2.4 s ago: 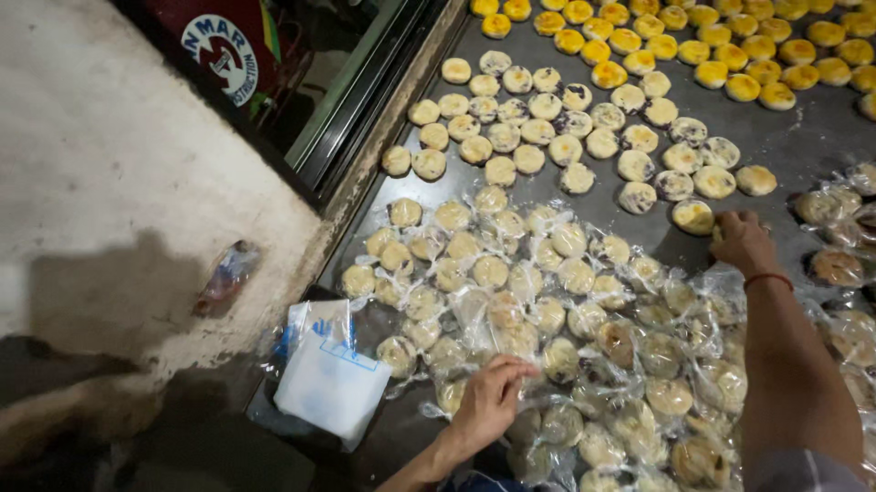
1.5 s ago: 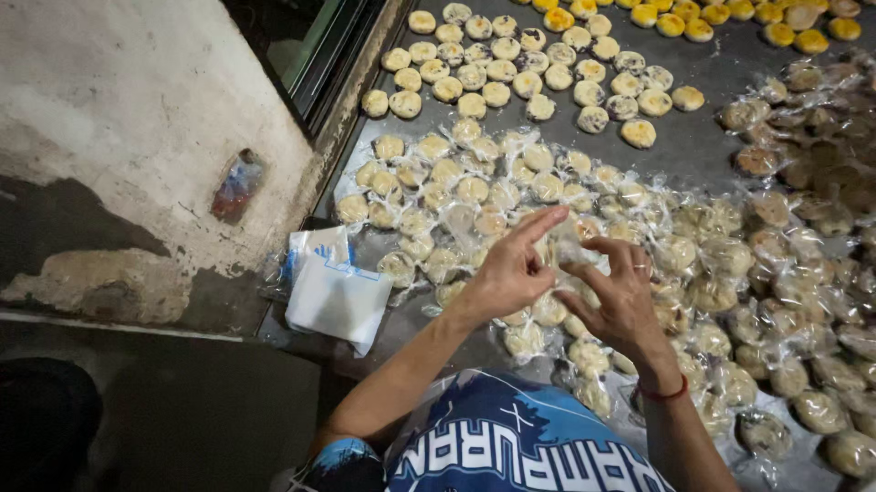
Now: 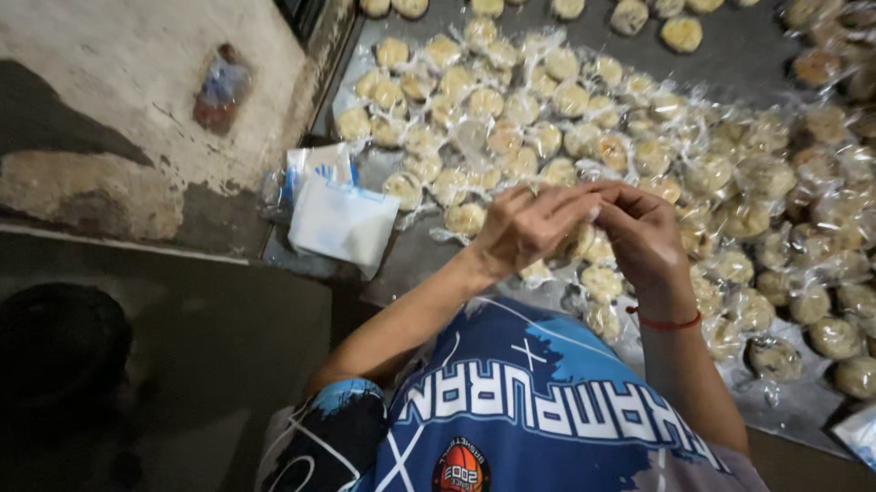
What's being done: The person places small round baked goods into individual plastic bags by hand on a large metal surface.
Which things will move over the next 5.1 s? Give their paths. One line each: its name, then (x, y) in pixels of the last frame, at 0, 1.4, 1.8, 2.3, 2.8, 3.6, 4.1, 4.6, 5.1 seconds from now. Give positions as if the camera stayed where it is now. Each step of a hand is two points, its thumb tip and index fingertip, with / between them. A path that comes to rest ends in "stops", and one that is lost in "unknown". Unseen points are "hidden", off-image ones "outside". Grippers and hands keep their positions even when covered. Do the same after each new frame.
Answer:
small clear plastic bag: hidden (552, 129) (560, 163) (613, 124) (607, 122) (568, 186) (568, 185) (561, 171) (578, 168)
left hand: (581, 212)/(597, 195) (513, 123)/(515, 119) (559, 139)/(551, 140) (558, 124)/(554, 102) (553, 131)/(545, 89) (505, 74)/(544, 96) (577, 150)/(572, 148) (529, 124)/(523, 121) (533, 134)/(527, 125)
right hand: (592, 204)/(581, 199) (637, 172)/(635, 162) (581, 132)/(579, 132) (691, 100)/(678, 109) (672, 131)/(670, 137) (634, 198)/(624, 199) (643, 147)/(621, 134) (655, 131)/(651, 145) (670, 121)/(660, 134)

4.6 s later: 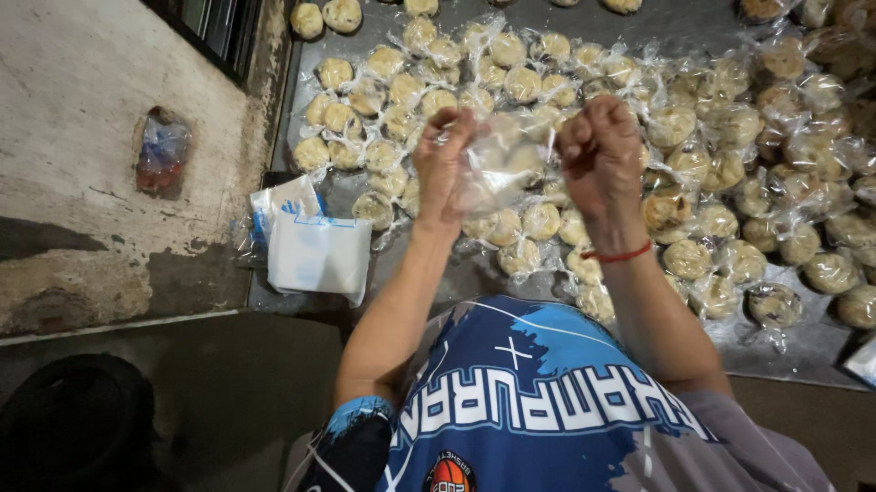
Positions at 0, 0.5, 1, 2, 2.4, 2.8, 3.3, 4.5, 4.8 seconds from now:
round pastry with golden top: (621, 4) (621, 4) (621, 4) (621, 4) (621, 4) (621, 4) (621, 4) (621, 4) outside
small clear plastic bag: (509, 161) (524, 156) (538, 166) (533, 125) (541, 107) (524, 146) outside (492, 48) (455, 58)
left hand: (467, 121)/(463, 118) (471, 131)/(467, 122) (527, 124)/(527, 127) (509, 89)/(518, 98) (543, 71)/(543, 62) (541, 100)/(544, 99) (428, 30)/(488, 30) (474, 57)/(459, 44) (440, 83)/(464, 70)
right hand: (592, 103)/(591, 119) (604, 91)/(599, 105) (561, 124)/(573, 81) (562, 74)/(563, 81) (548, 67)/(556, 69) (560, 112)/(546, 97) (614, 16)/(607, 21) outside outside

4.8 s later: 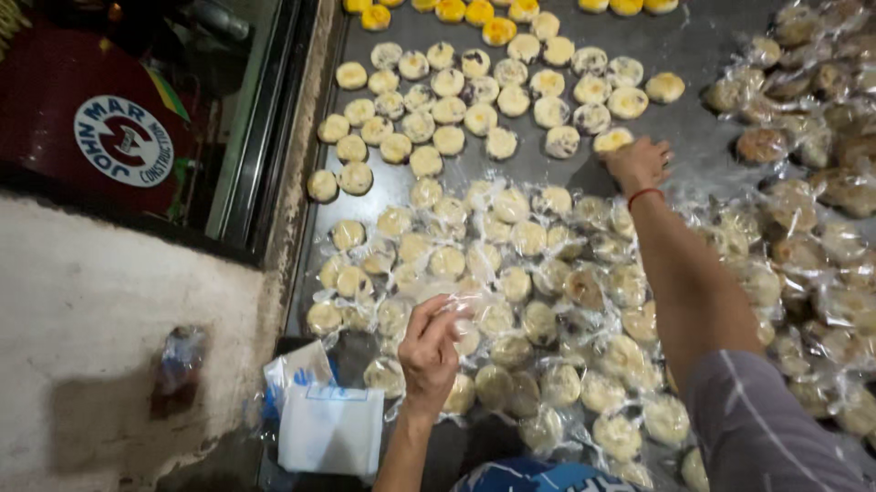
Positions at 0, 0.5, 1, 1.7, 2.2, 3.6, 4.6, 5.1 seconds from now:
round pastry with golden top: (613, 141) (490, 273) (501, 357) (501, 439) (512, 422) hidden hidden hidden
small clear plastic bag: (458, 298) (489, 300) (502, 360) (505, 422) (512, 414) hidden hidden hidden
small clear plastic bag: hidden hidden hidden hidden hidden hidden (524, 358) (477, 335)
left hand: (447, 318)/(468, 312) (473, 303)/(455, 262) (482, 385)/(499, 329) (492, 402)/(492, 390) (511, 413)/(511, 422) (494, 409)/(494, 353) (496, 351)/(500, 344) (452, 335)/(445, 327)
right hand: (598, 149)/(645, 142) (506, 281)/(517, 255) (523, 377)/(520, 344) (552, 414)/(542, 408) (521, 411)/(512, 400) (625, 389)/(610, 385) (548, 345)/(572, 336) (538, 240)/(540, 234)

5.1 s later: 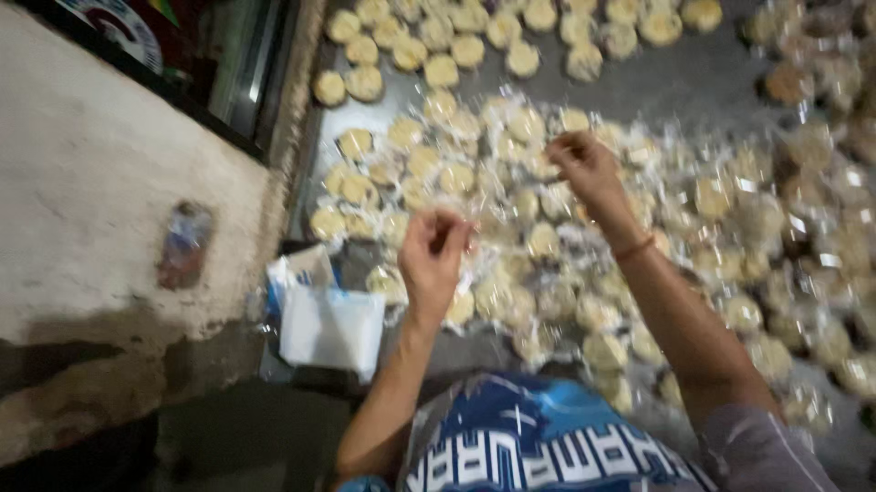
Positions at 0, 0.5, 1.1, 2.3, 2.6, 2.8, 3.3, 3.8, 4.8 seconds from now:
round pastry with purple spots: (583, 61) (561, 61) (498, 190) (554, 268) (532, 265) (534, 293) (537, 363) (531, 340) hidden
small clear plastic bag: (490, 230) (484, 243) (500, 204) (550, 272) (527, 262) (514, 300) (537, 338) (531, 316) hidden
left hand: (465, 229)/(459, 221) (466, 252)/(472, 232) (488, 232)/(472, 189) (519, 306)/(522, 294) (501, 269)/(496, 270) (504, 290)/(509, 294) (529, 309)/(535, 300) (522, 300)/(526, 298) (333, 299)/(291, 293)
right hand: (555, 158)/(556, 153) (556, 76)/(586, 64) (532, 185)/(538, 176) (587, 319)/(577, 311) (542, 306)/(540, 300) (528, 316)/(515, 311) (546, 299)/(542, 299) (539, 311)/(537, 296) (668, 276)/(657, 279)

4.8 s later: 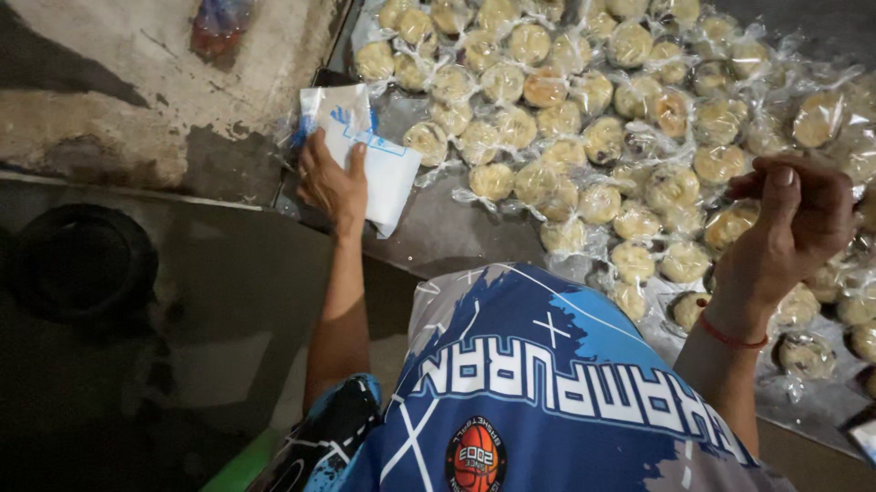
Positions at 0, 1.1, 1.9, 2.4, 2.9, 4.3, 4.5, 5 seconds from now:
clear wrapper with blue print: (865, 437) (865, 437) outside (704, 163) (682, 155) (588, 120) (511, 137) (332, 121)
stack of clear plastic bags: (865, 437) (865, 437) outside (692, 163) (660, 166) hidden (585, 152) (585, 152)
left hand: (362, 150)/(318, 131) (321, 113)/(317, 111) (460, 67)/(460, 33) (671, 137)/(668, 129) (661, 149)/(655, 141) (592, 129)/(588, 88) (509, 111)/(519, 91) (359, 127)/(335, 79)
right hand: (789, 177)/(768, 181) outside outside (759, 180)/(770, 152) (755, 169)/(759, 146) (598, 163)/(593, 152) (528, 191)/(520, 157) (396, 140)/(343, 112)

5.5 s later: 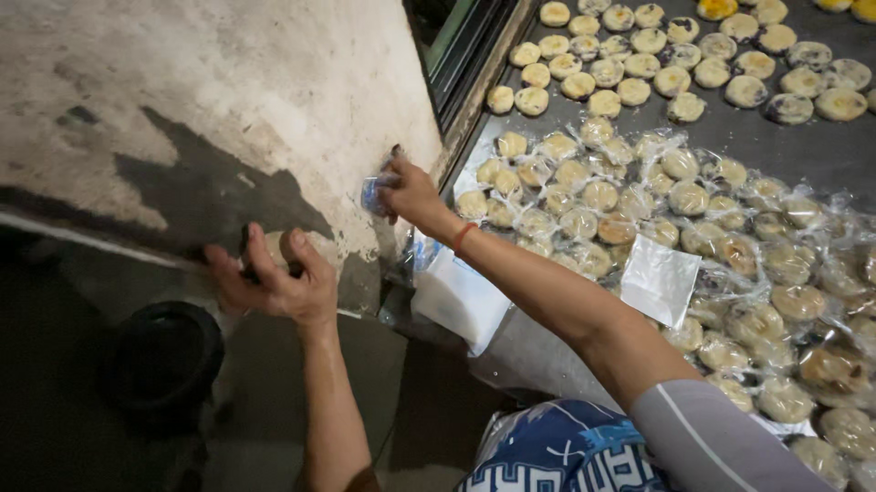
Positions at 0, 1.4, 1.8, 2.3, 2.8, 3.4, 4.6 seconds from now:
clear wrapper with blue print: (375, 194) (391, 214) stops
small clear plastic bag: hidden hidden hidden (675, 279) (689, 299) (634, 279) (684, 270)
left hand: (294, 233)/(250, 228) (655, 308)/(638, 269) (643, 293)/(636, 281) (685, 293)/(666, 279) (694, 310)/(711, 233) (639, 246)/(655, 246) (669, 219)/(664, 211)
right hand: (380, 190)/(381, 180) (726, 339)/(720, 333) (699, 336)/(693, 333) (747, 322)/(750, 305) (710, 277)/(704, 280) (636, 270)/(639, 287) (770, 255)/(747, 249)

